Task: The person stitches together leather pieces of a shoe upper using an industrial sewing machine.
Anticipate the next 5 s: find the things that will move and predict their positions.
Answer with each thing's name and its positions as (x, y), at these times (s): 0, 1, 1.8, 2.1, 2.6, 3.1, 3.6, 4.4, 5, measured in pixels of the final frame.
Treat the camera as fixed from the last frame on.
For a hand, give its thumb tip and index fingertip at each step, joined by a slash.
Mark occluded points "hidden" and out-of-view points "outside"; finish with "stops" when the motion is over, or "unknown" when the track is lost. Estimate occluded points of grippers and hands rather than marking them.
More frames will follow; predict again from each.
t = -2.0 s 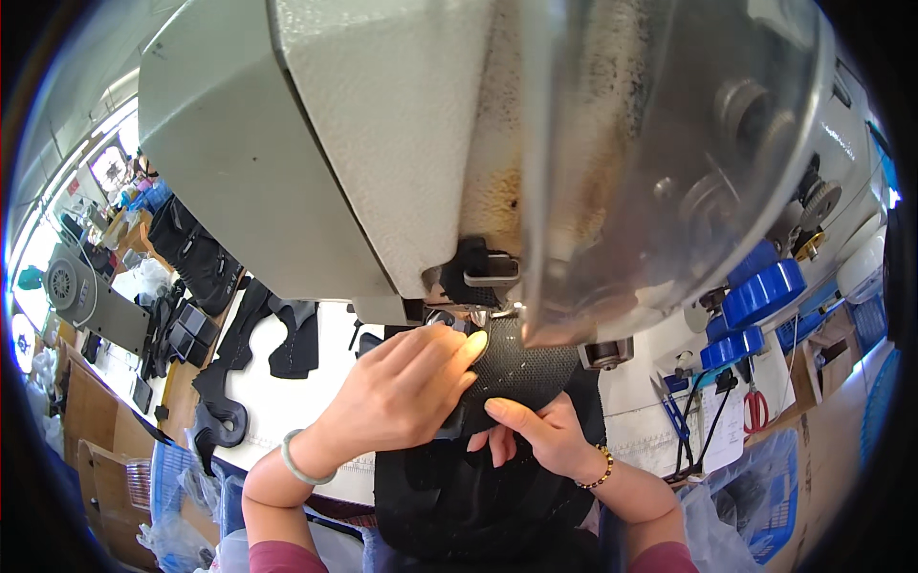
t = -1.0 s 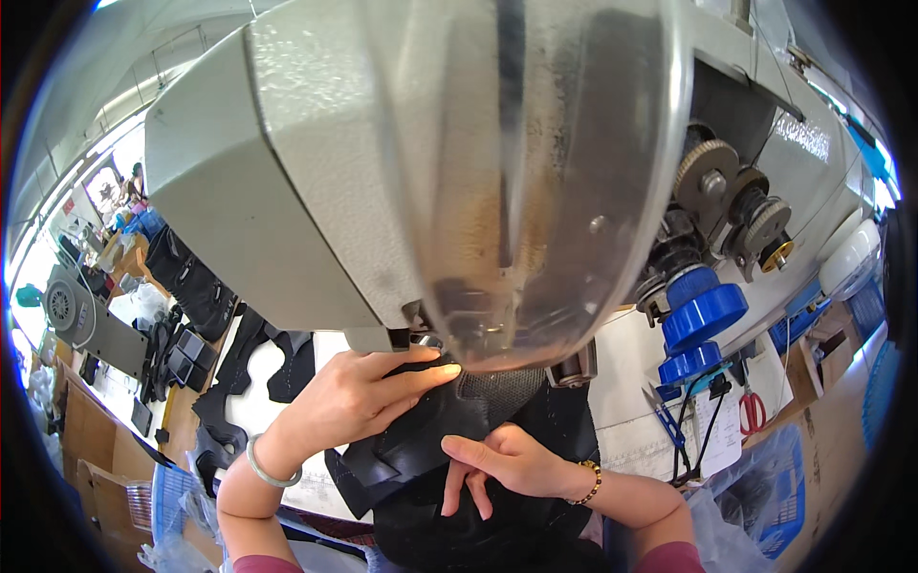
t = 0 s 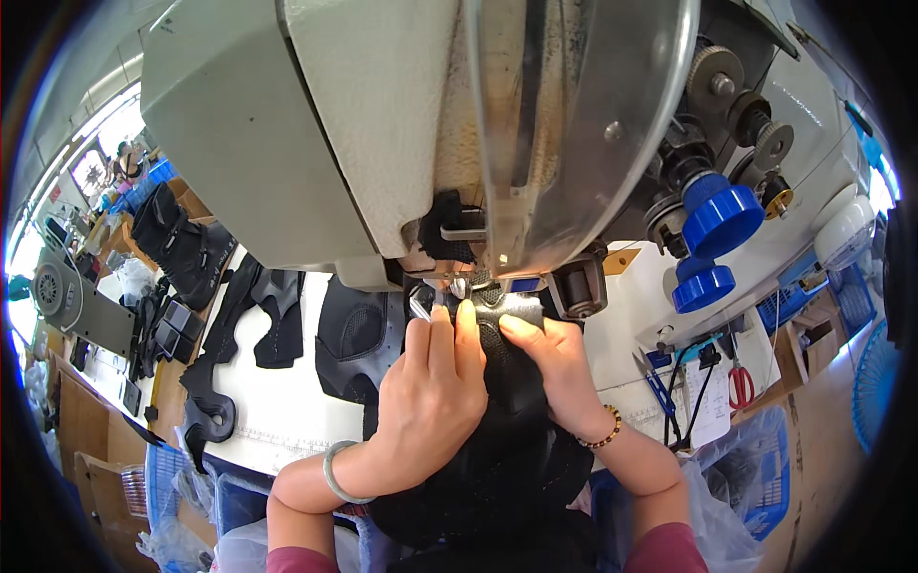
black leather shoe upper with mesh panels: (495, 372) (458, 353) (474, 345) (477, 350) (477, 358) (465, 354) (444, 324) (504, 330) (498, 340)
left hand: (455, 354)/(456, 317) (431, 388)/(459, 384) (438, 357)/(467, 342) (429, 344)/(461, 327) (443, 350)/(460, 327) (419, 335)/(426, 316) (463, 375)/(479, 344) (465, 336)/(468, 313) (454, 339)/(467, 322)
right hand: (509, 327)/(490, 325) (545, 359)/(565, 378) (546, 324)/(542, 297) (551, 317)/(541, 315) (531, 334)/(536, 342) (518, 338)/(510, 341) (511, 321)/(508, 317) (554, 293)/(542, 295) (559, 315)/(542, 312)

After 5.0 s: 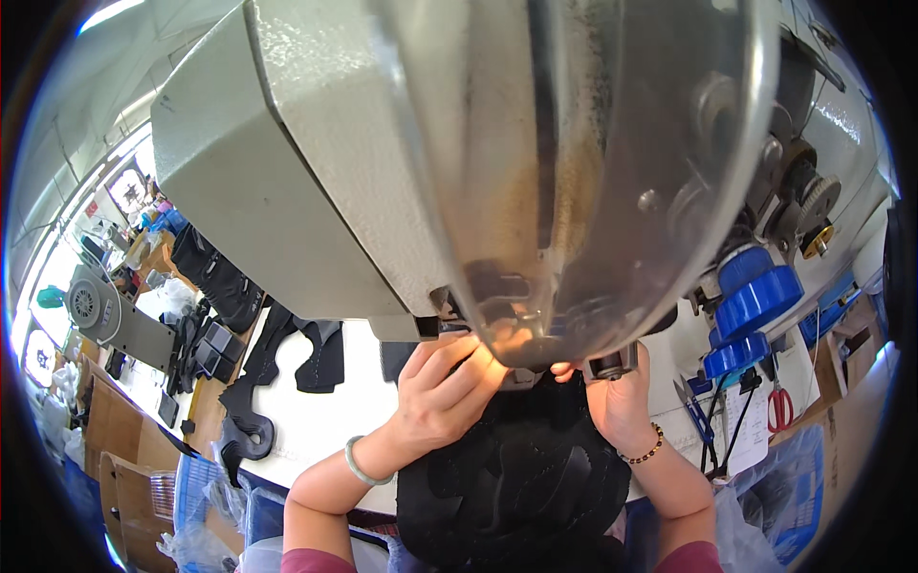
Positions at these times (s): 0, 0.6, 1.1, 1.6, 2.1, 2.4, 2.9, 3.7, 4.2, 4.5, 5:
black leather shoe upper with mesh panels: (531, 378) (592, 385) (593, 369) (594, 371) (572, 320) (354, 320) (261, 303) (294, 308) (285, 315) stops
black leather shoe upper with mesh panels: hidden hidden hidden hidden (498, 465) (498, 465) (498, 465) (498, 465) (498, 465) (530, 455) (514, 454)
stack of black shoe uppers: (514, 480) (514, 480) (514, 480) (514, 480) (514, 480) (514, 480) (514, 480) (514, 480) (514, 480) (532, 461) (515, 461)
left hand: (488, 376)/(500, 361) (485, 355)/(484, 341) (482, 346)/(477, 329) (481, 349)/(478, 334) (457, 254)/(456, 223) (321, 325)/(317, 295) (236, 334)/(220, 309) (343, 345)/(304, 327) (374, 440)/(382, 409) (448, 463)/(420, 427) (441, 455)/(421, 424)
right hand: (593, 352)/(576, 348) (557, 398)/(534, 392) (572, 375)/(550, 379) (571, 381)/(540, 367) (601, 330)/(579, 348) (629, 303)/(610, 314) (640, 324)/(640, 318) (594, 376)/(600, 379) (591, 411)/(608, 397) (621, 432)/(622, 395) (617, 442)/(611, 410)

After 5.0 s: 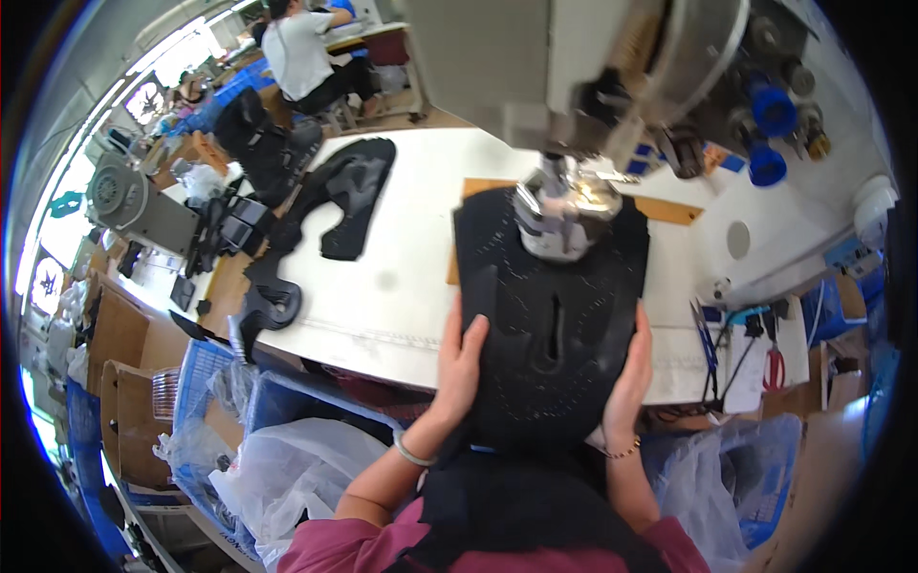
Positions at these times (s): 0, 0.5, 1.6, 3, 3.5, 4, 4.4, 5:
black leather shoe upper with mesh panels: (549, 329) (542, 320) (581, 297) (597, 299) (598, 294) (591, 294) (589, 290) (594, 272)
stack of black shoe uppers: (549, 337) (541, 327) (570, 325) stops
left hand: (482, 320)/(462, 291) (502, 320)/(456, 278) (527, 283)/(572, 258) (547, 285)/(580, 271) (552, 282)/(576, 273) (554, 251)/(577, 243) (532, 238)/(569, 226) (571, 262)/(578, 224)
right hand: (644, 335)/(639, 307) (548, 305)/(561, 270) (619, 232)/(607, 239) (628, 249)/(614, 233) (637, 239)/(618, 222) (627, 228)/(633, 208) (629, 226)/(633, 210) (624, 235)/(635, 213)

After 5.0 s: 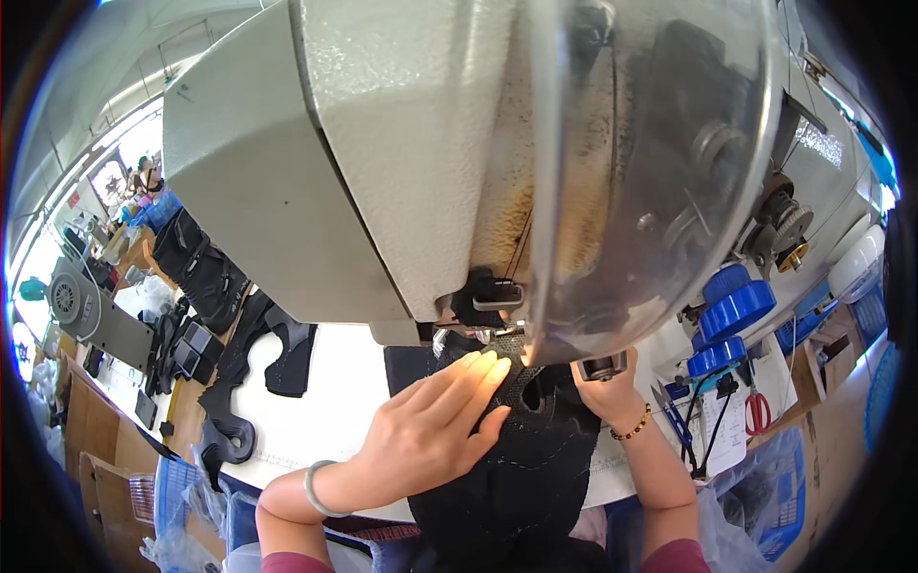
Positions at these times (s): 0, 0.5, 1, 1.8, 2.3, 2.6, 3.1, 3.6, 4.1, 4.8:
black leather shoe upper with mesh panels: (528, 408) (532, 391) (518, 383) (504, 390) (511, 390) (495, 390) (501, 377) (508, 377) (516, 380) (522, 382)
left hand: (496, 412)/(498, 374) (505, 407)/(484, 376) (471, 393)/(478, 365) (448, 357)/(460, 335) (442, 356)/(459, 340) (467, 442)/(451, 393) (472, 403)/(488, 360) (467, 402)/(487, 365) (470, 398)/(493, 372) (486, 390)/(491, 375)
right hand: (563, 349)/(570, 329) (558, 376)/(566, 344) (573, 378)/(545, 366) (547, 384)/(541, 373) (495, 443)/(526, 376) (519, 431)/(519, 379) (560, 371)/(530, 343) (573, 369)/(532, 341) (582, 373)/(542, 350) (562, 384)/(536, 360)

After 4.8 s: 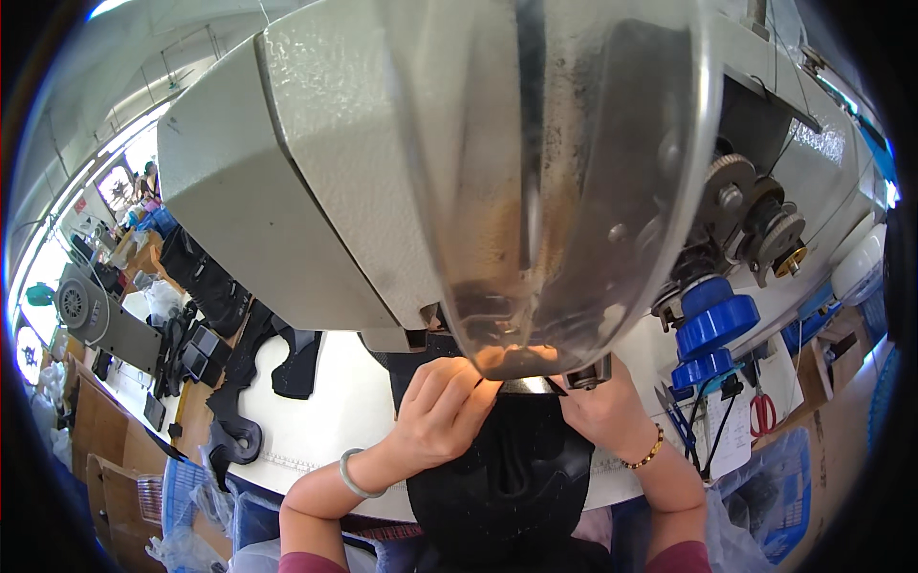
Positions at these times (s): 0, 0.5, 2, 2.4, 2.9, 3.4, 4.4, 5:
black leather shoe upper with mesh panels: (522, 384) (537, 395) (509, 408) (503, 419) (514, 419) (517, 431) (475, 460) (467, 468)
left hand: (487, 392)/(490, 376) (481, 386)/(504, 364) (464, 382)/(487, 371) (451, 380)/(479, 361) (445, 377)/(478, 357) (463, 381)/(474, 354) (239, 406)/(230, 401) (168, 385)/(186, 389)
right hand: (563, 386)/(537, 362) (582, 367)/(589, 342) (516, 411)/(505, 411) (517, 419)/(519, 409) (607, 337)/(607, 320) (639, 296)/(655, 268) (515, 454)/(511, 411) (509, 442)/(516, 401)

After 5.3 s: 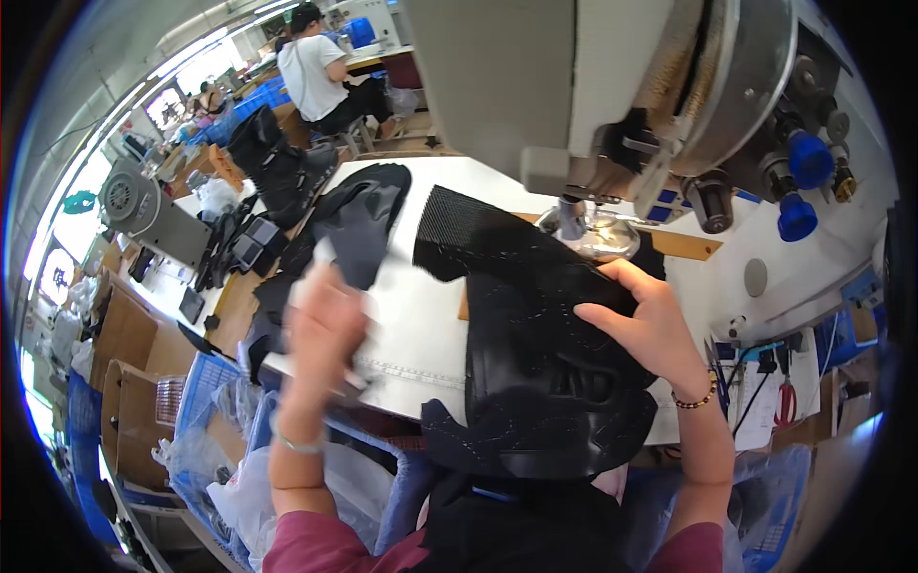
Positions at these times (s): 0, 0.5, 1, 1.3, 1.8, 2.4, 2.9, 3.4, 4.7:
black leather shoe upper with mesh panels: (545, 351) (574, 331) (590, 313) (592, 318) (586, 313) (592, 306) (590, 293) (600, 286) (596, 283)
small black mesh patch: (341, 294) (535, 311) (555, 321) (554, 330) (545, 321) (547, 317) (552, 321) (555, 322) (588, 307)
left hand: (339, 294)/(335, 312) (531, 334)/(515, 323) (551, 271)/(552, 244) (554, 277)/(544, 254) (537, 278)/(524, 251) (536, 280)/(515, 240) (544, 289)/(516, 216) (550, 281)/(551, 253) (561, 281)/(570, 257)
right hand: (583, 312)/(591, 282) (575, 318)/(574, 300) (621, 347)/(641, 344) (620, 339)/(614, 342) (610, 337)/(614, 334) (603, 341)/(629, 335) (603, 334)/(597, 319) (611, 333)/(610, 316) (621, 297)/(624, 270)

